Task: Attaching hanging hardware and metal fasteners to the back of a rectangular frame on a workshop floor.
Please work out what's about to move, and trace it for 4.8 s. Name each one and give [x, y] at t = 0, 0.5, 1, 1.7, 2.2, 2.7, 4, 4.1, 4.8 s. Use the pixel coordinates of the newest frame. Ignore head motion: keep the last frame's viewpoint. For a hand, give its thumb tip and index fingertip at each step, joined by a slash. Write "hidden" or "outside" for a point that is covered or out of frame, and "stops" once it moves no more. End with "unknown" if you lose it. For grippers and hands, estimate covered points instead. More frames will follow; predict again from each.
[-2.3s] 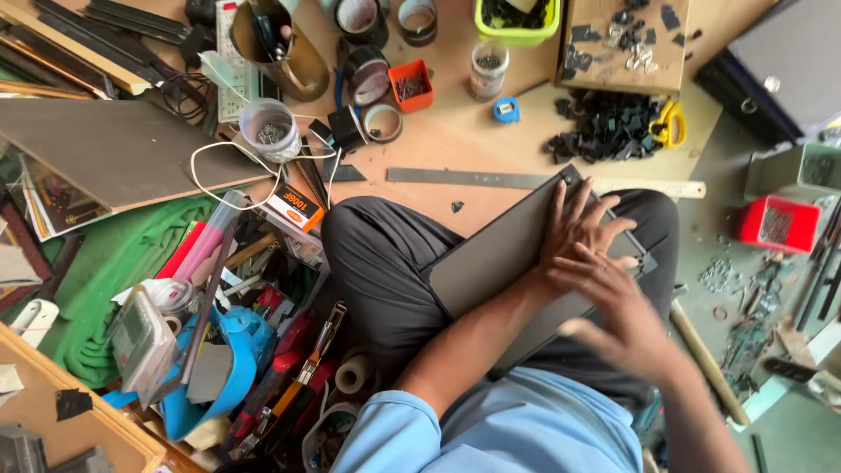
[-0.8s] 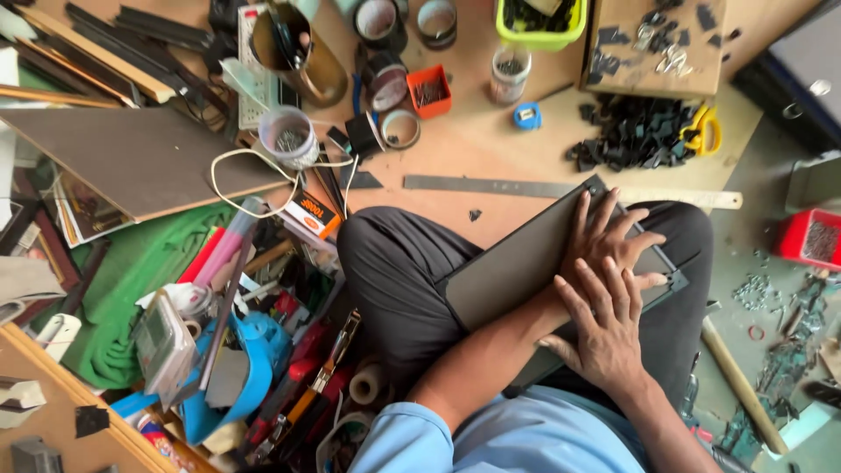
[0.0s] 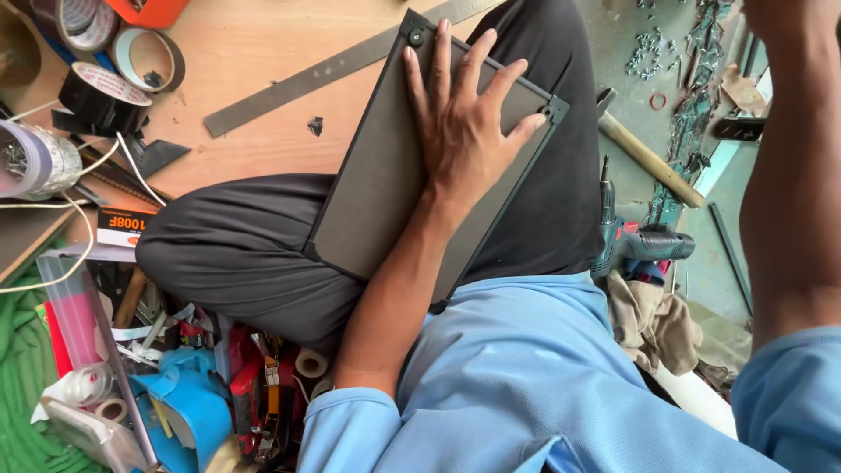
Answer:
black rectangular picture frame: [427, 164] [440, 150] [433, 152] [430, 158] [424, 156] [425, 153] [432, 154] [430, 154] [448, 175]
left hand: [536, 119]/[520, 64] [538, 106]/[522, 51] [530, 103]/[513, 55] [523, 110]/[507, 58] [523, 108]/[508, 57] [523, 108]/[507, 59] [535, 112]/[524, 57] [536, 111]/[524, 58] [539, 121]/[529, 67]

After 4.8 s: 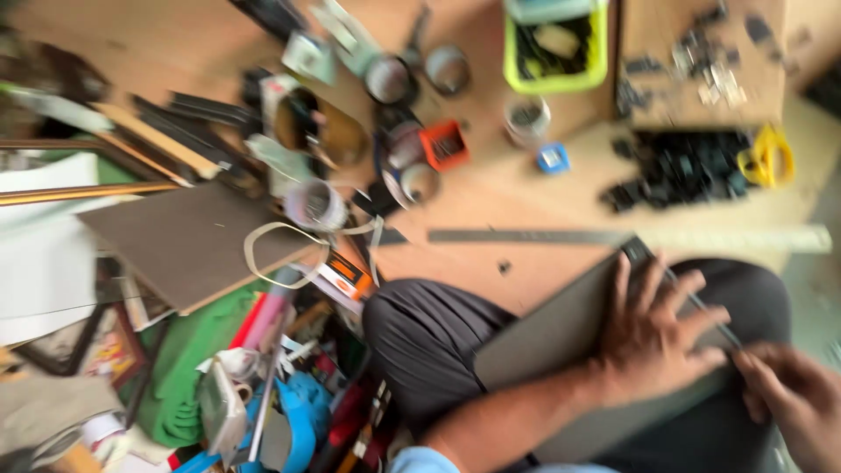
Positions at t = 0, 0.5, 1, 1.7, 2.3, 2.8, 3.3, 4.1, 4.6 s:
left hand: [715, 362]/[719, 314] [714, 374]/[716, 326] [719, 374]/[720, 325] [703, 368]/[703, 323] [706, 367]/[710, 324] [708, 376]/[710, 324] [706, 371]/[710, 327] [708, 367]/[709, 323] [708, 365]/[709, 320]
right hand: [744, 359]/[737, 362] [740, 366]/[741, 364] [749, 370]/[745, 366] [734, 369]/[725, 361] [745, 362]/[736, 354] [817, 411]/[727, 385] [794, 422]/[693, 404] [716, 409]/[663, 409] outside

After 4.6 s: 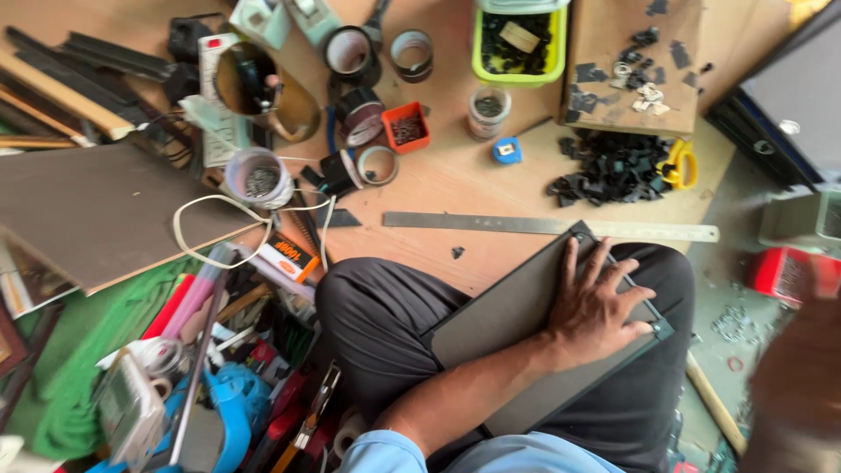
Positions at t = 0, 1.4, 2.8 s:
left hand: [643, 334]/[646, 294] [648, 337]/[650, 299] [657, 344]/[658, 303]
right hand: outside/[813, 266] [688, 386]/[646, 309] [794, 393]/[792, 370]

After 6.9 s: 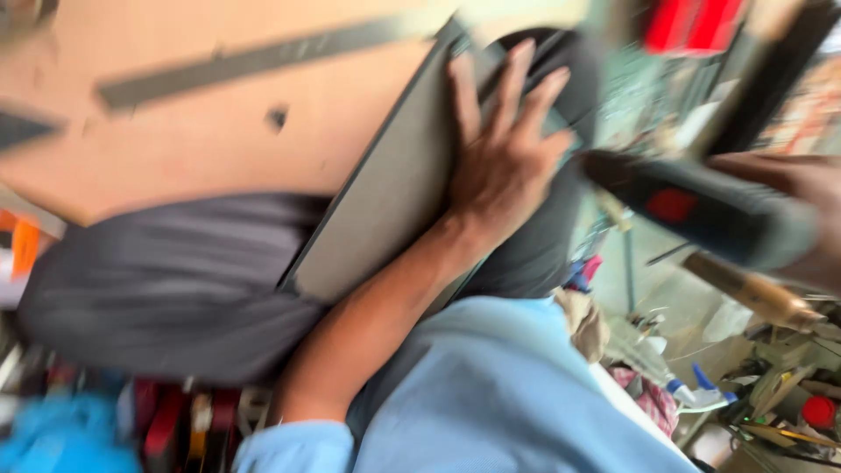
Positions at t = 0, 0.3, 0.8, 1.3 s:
cordless drill driver: hidden [678, 195] [663, 186] [657, 187]
left hand: [550, 141]/[551, 149] [567, 144]/[568, 140] [561, 124]/[630, 100] [583, 135]/[639, 125]

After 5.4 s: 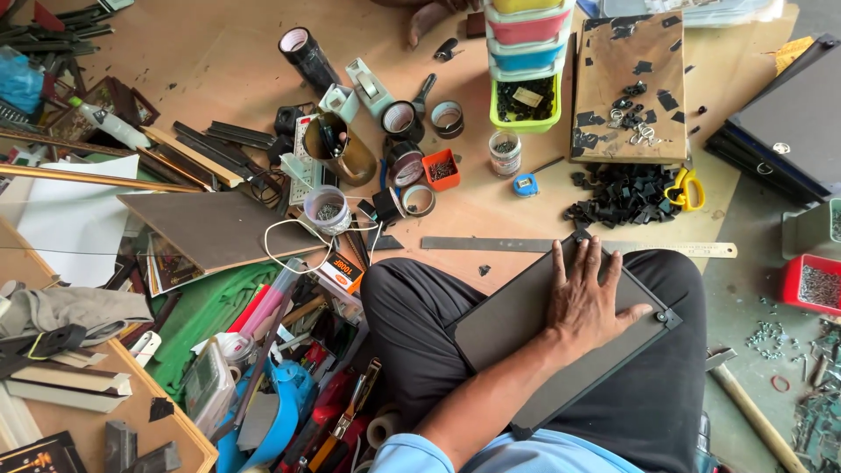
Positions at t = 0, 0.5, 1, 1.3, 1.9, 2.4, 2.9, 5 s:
black rectangular picture frame: [562, 335] [566, 339] [570, 333] [580, 336] [582, 330] [611, 271] [575, 345] [570, 340]
left hand: [646, 310]/[615, 249] [640, 298]/[594, 243] [622, 276]/[573, 223] [485, 241]/[390, 220] [600, 237]/[582, 220] [513, 280]/[515, 262] [506, 368]/[501, 344] [539, 292]/[513, 292]

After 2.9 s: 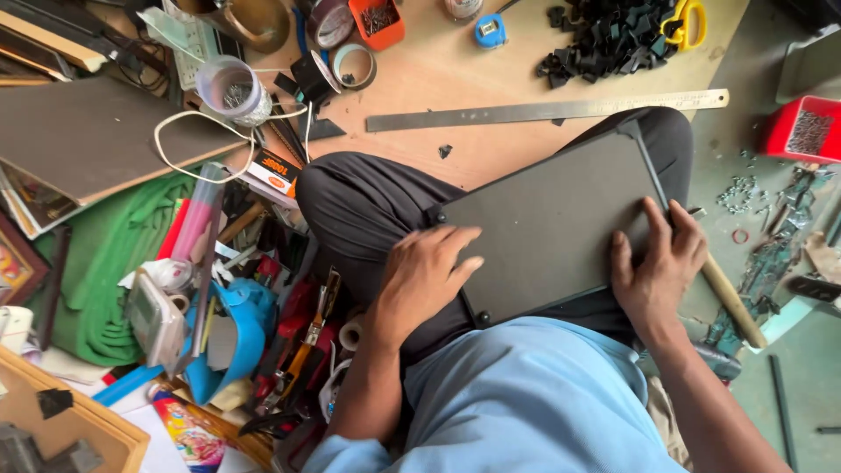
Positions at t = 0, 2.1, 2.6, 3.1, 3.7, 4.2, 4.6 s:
black rectangular picture frame: [552, 226] [548, 222] [589, 259] [589, 259] [577, 246] [574, 227] [571, 228]
long steel ruler: [549, 112] [549, 112] [549, 112] [549, 112] [549, 112] [590, 93] [598, 95]
left hand: [479, 264]/[472, 237] [515, 170]/[483, 172] [404, 271]/[436, 70] [567, 270]/[560, 121] [474, 120]/[469, 73] [462, 127]/[458, 103] [460, 124]/[461, 100]
right hand: [624, 233]/[655, 203] [685, 403]/[628, 419] unknown

